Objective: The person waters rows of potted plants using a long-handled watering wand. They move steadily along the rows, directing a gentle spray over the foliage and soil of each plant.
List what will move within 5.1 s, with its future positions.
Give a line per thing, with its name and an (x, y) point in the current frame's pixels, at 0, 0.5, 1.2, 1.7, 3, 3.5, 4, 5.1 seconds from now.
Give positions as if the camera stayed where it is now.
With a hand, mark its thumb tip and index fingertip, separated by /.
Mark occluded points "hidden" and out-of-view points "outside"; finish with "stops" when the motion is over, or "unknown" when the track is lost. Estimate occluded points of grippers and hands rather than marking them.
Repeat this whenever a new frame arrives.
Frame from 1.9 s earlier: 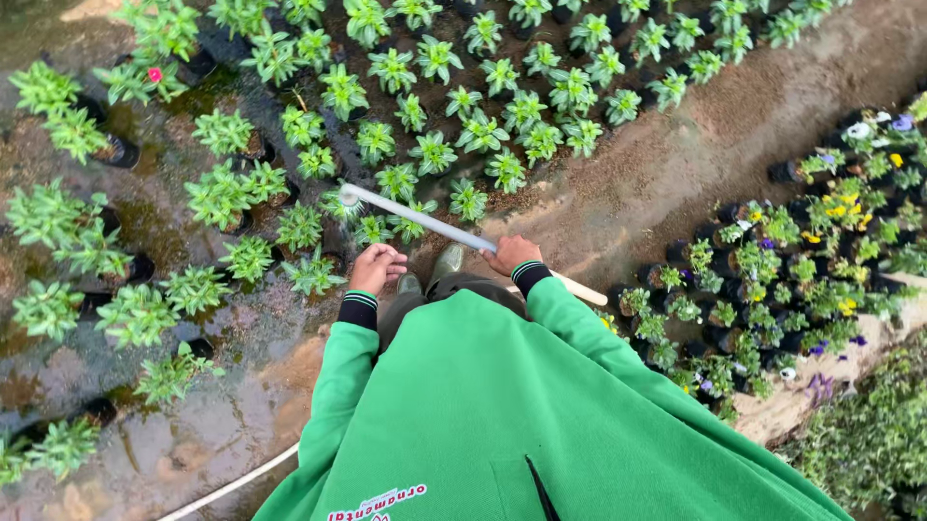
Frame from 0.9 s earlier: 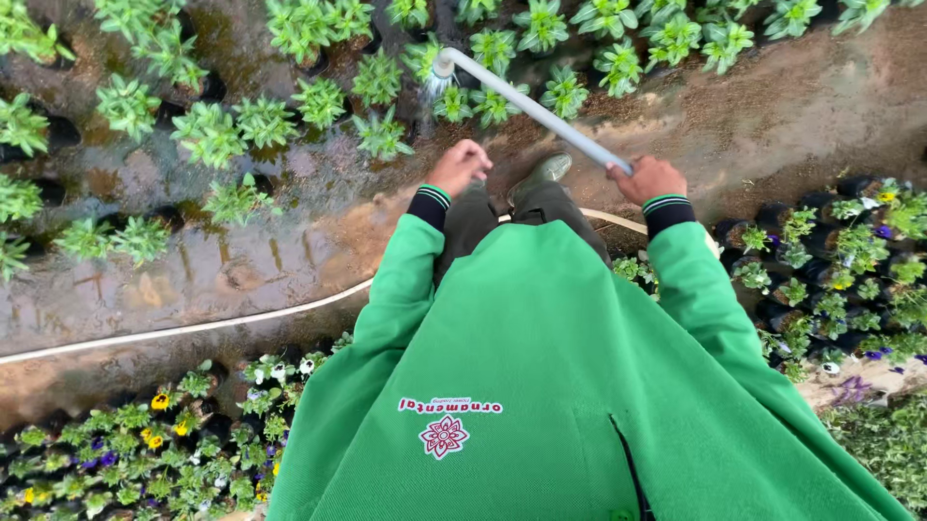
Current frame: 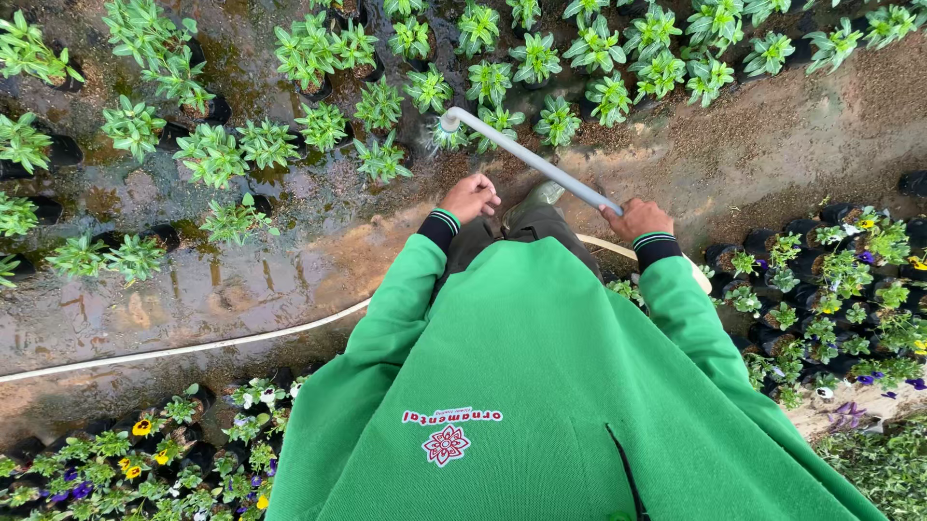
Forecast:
grey watering wand with cream hose: (535, 161) (544, 159) (585, 162) (586, 163) (585, 131) (579, 125) (577, 126) (547, 98)
left hand: (491, 191)/(493, 192) (494, 193)/(494, 194) (489, 186)/(492, 186) (487, 180)/(491, 182) (489, 177)/(492, 180) (494, 175)/(497, 178) (489, 172)/(492, 174) (468, 142)/(473, 145)
right hand: (600, 208)/(630, 215) (612, 212)/(641, 220) (641, 222)/(669, 233) (641, 222)/(666, 231) (637, 192)/(668, 204) (629, 184)/(658, 195) (629, 186)/(660, 197) (592, 158)/(621, 170)

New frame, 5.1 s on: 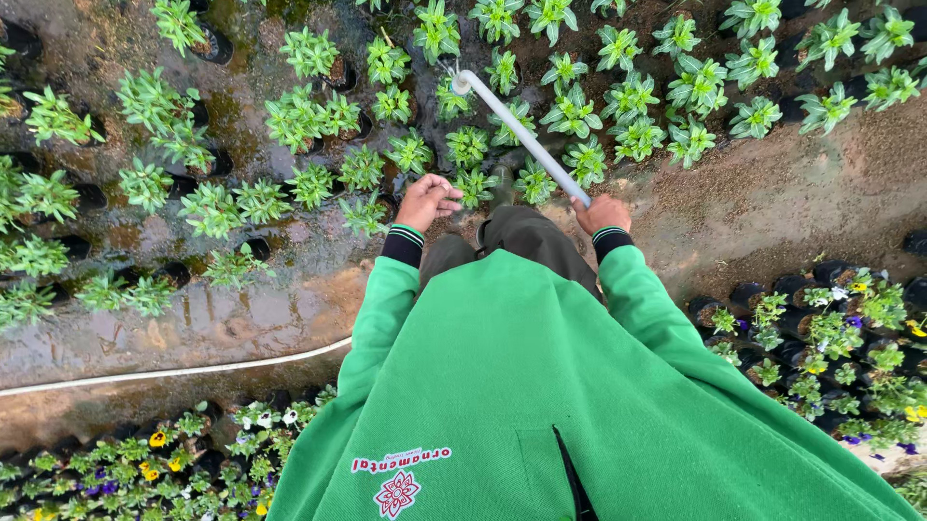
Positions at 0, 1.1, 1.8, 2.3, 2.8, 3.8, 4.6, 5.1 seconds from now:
grey watering wand with cream hose: (527, 139) (521, 127) (508, 68) (509, 60) (502, 56) (479, 7) outside outside
left hand: (443, 186)/(448, 188) (459, 162)/(463, 164) (446, 165)/(451, 168) (454, 162)/(458, 164) (452, 165)/(456, 168) (442, 198)/(446, 200) (453, 216)/(456, 219) (454, 237)/(459, 239)
right hand: (571, 197)/(601, 208) (567, 185)/(594, 196) (551, 123)/(578, 134) (553, 121)/(576, 134) (548, 116)/(570, 130) (515, 65)/(539, 79) (510, 48)/(531, 68) (506, 36)/(528, 53)

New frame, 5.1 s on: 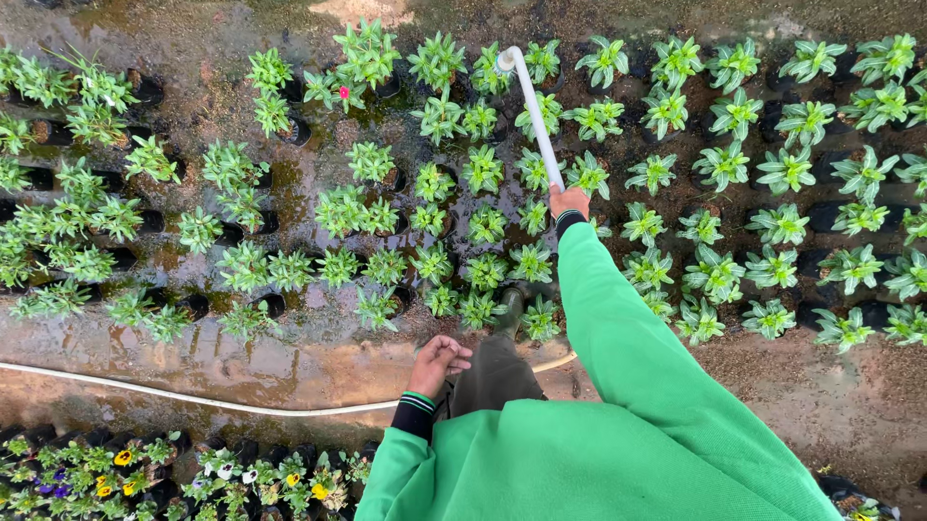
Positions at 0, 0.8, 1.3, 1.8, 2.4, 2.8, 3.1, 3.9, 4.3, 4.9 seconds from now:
grey watering wand with cream hose: (537, 120) (549, 120) (579, 131) (584, 127) (595, 144) (600, 181) (590, 187) (589, 197) (581, 229) (579, 241)
left hand: (451, 346)/(456, 349) (460, 335)/(464, 338) (463, 333)/(465, 336) (462, 328)/(466, 332) (469, 318)/(471, 322) (456, 309)/(460, 311) (459, 311)/(463, 314) (466, 308)/(470, 312) (479, 300)/(483, 304) (483, 296)/(487, 300)
right hand: (552, 181)/(568, 198) (564, 184)/(576, 202) (584, 189)/(599, 210) (587, 191)/(600, 211) (600, 211)/(617, 230) (607, 248)/(624, 268) (600, 251)/(618, 271) (601, 268)/(617, 287) (594, 301)/(610, 320) (590, 307)/(610, 326)

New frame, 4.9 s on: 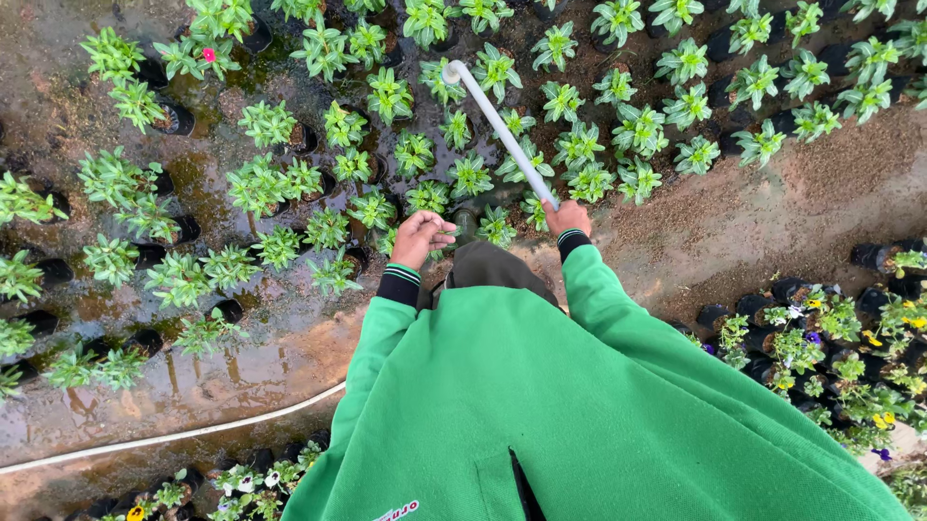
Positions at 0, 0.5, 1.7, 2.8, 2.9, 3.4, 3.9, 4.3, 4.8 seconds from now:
grey watering wand with cream hose: (507, 137) (500, 137) (524, 155) (534, 169) (534, 175) (530, 176) (549, 189) (572, 212) (575, 224)
left hand: (434, 220)/(439, 223) (443, 210)/(449, 213) (497, 270)/(494, 275) (570, 213)/(571, 221) (567, 209)/(566, 220) (561, 196)/(560, 203) (582, 221)/(577, 224) (599, 248)/(593, 251) (601, 260)/(598, 264)
right hand: (541, 197)/(565, 210) (538, 205)/(562, 218) (553, 216)/(575, 226) (565, 237)/(580, 251) (578, 251)/(588, 264) (589, 285)/(586, 296) (619, 303)/(606, 315) (621, 316)/(610, 320) (616, 310)/(613, 311)

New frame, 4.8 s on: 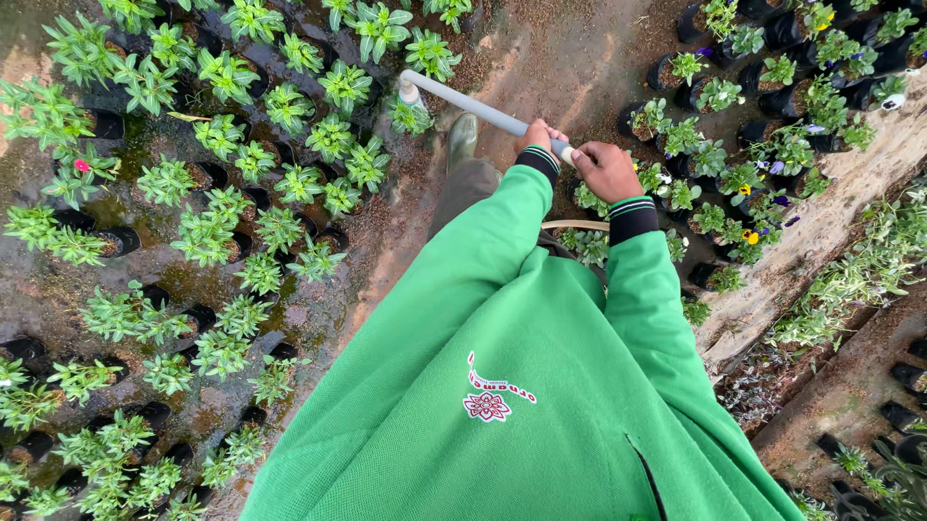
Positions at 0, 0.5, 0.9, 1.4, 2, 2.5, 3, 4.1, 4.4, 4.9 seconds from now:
grey watering wand with cream hose: (482, 111) (480, 114) (494, 100) (505, 89) (505, 85) (490, 77) (454, 63) (404, 60) (380, 49) (380, 42)
left hand: (541, 121)/(542, 127) (543, 123)/(543, 130) (550, 119)/(547, 125) (555, 115)/(552, 121) (554, 113)/(551, 119) (542, 109)/(537, 115) (511, 91)/(512, 98) (471, 89)/(471, 98) (447, 77)/(446, 85) (443, 73)/(443, 79)
right hand: (574, 155)/(576, 157) (579, 153)/(580, 159) (631, 172)/(618, 196) (619, 182)/(608, 212) (617, 182)/(606, 208) (615, 180)/(605, 193) (582, 169)/(578, 180) (531, 157)/(533, 165) (502, 150)/(509, 161) (485, 150)/(496, 157)

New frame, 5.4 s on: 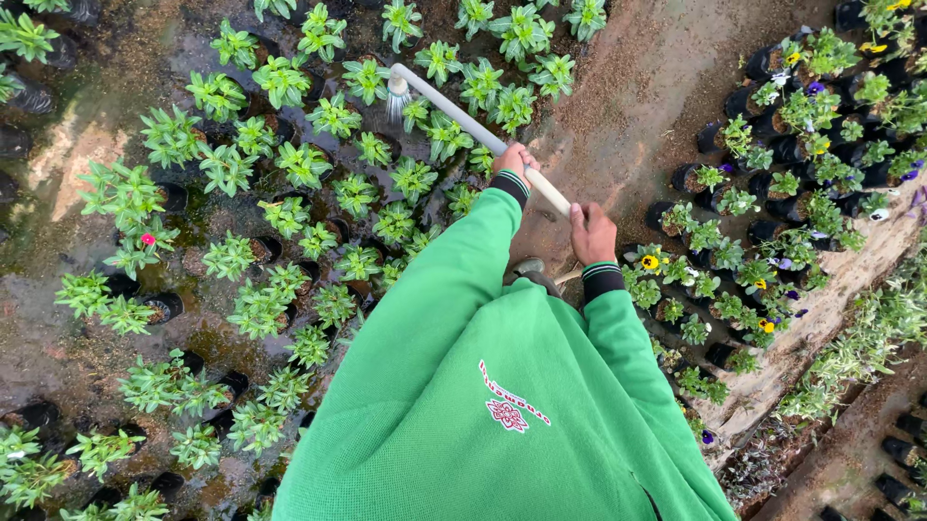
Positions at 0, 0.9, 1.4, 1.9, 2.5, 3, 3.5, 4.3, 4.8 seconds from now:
grey watering wand with cream hose: (461, 117) (428, 90) (410, 83) (373, 58) (376, 56) (347, 52) (329, 46) (356, 31) (377, 14)
left hand: (524, 142)/(517, 148) (489, 125)/(485, 131) (476, 120)/(473, 126) (439, 101)/(435, 107) (439, 99)/(436, 105) (405, 90)/(400, 93) (374, 73)/(368, 76) (396, 57)/(388, 59) (401, 31)/(395, 29)
right hand: (573, 208)/(579, 213) (557, 206)/(563, 206) (546, 201)/(551, 200) (524, 202)/(528, 198) (534, 202)/(536, 197) (520, 229)/(524, 227) (506, 220)/(506, 218) (510, 217)/(513, 217) (511, 228)/(514, 224)

